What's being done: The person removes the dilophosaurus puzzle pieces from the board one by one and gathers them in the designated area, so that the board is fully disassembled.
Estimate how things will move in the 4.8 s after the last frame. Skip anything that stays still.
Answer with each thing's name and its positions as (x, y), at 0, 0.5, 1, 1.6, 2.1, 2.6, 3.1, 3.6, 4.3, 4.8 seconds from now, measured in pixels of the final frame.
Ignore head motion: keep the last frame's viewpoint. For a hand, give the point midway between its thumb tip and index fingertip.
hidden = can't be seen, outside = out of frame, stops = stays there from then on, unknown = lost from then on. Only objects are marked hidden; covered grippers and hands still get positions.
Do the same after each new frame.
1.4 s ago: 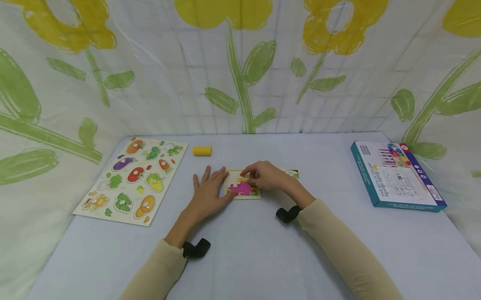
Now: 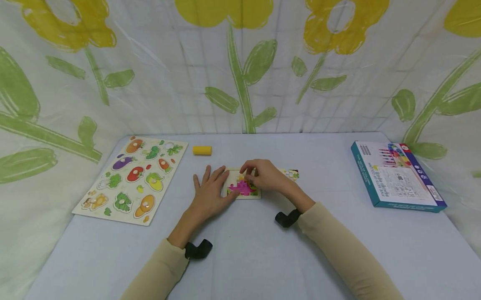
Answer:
pink and yellow center puzzle piece: (243, 183) (243, 183) (244, 182) (261, 183) (277, 182) (284, 183) stops
right hand: (240, 176) (241, 176) (243, 176) (260, 176) (278, 178) (283, 179) (282, 179) (281, 179) (275, 179) (255, 182)

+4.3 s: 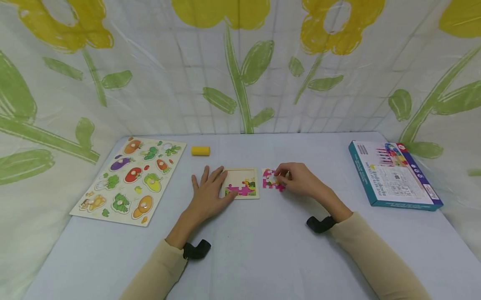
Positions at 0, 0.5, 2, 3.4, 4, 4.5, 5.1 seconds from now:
cream and green right-edge puzzle piece: (250, 183) (250, 183) (249, 180) (291, 179) (294, 183) stops
right hand: (273, 179) (253, 182) (250, 180) (293, 178) stops

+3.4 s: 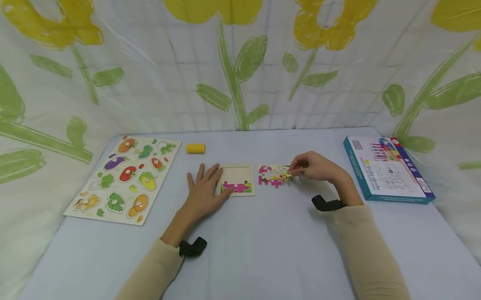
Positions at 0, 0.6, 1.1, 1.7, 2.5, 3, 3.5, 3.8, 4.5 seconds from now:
right hand: (288, 174) (290, 178) (290, 178) (290, 178) (281, 175) (247, 179) (229, 182) (225, 185) (224, 185)

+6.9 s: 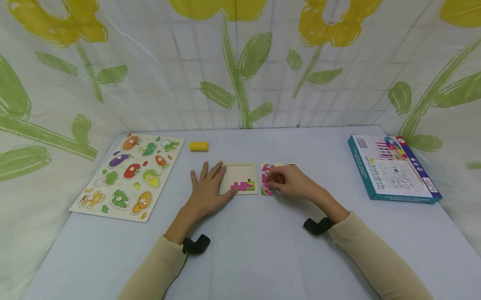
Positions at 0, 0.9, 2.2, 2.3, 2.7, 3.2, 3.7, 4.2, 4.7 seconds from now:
mostly pink bottom-edge puzzle piece: (240, 187) (240, 187) (240, 187) (240, 186) (241, 186) (240, 186) (239, 186) (239, 185) (247, 179)
right hand: (264, 185) (263, 186) (244, 186) (243, 186) (242, 186) (241, 187) (240, 185) (241, 183) (250, 178)

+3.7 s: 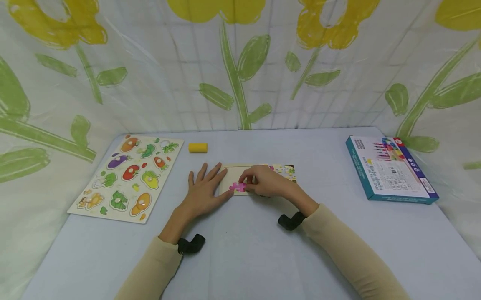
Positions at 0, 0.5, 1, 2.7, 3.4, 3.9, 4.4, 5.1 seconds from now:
mostly pink bottom-edge puzzle piece: (238, 187) (238, 186) (246, 180) (278, 192) stops
right hand: (239, 186) (240, 184) (249, 179) (280, 190) (276, 188) (251, 186) (244, 186) (245, 183)

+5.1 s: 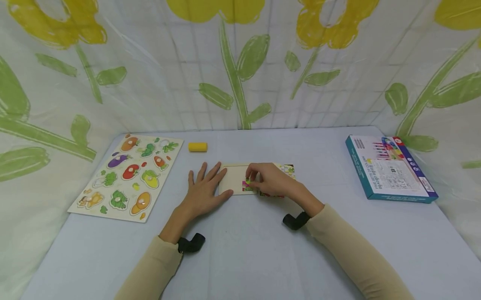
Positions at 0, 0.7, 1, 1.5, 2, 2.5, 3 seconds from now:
green and pink corner puzzle piece: (248, 185) (258, 183) (280, 182) (292, 190) stops
right hand: (245, 183) (257, 179) (272, 181) (291, 187) stops

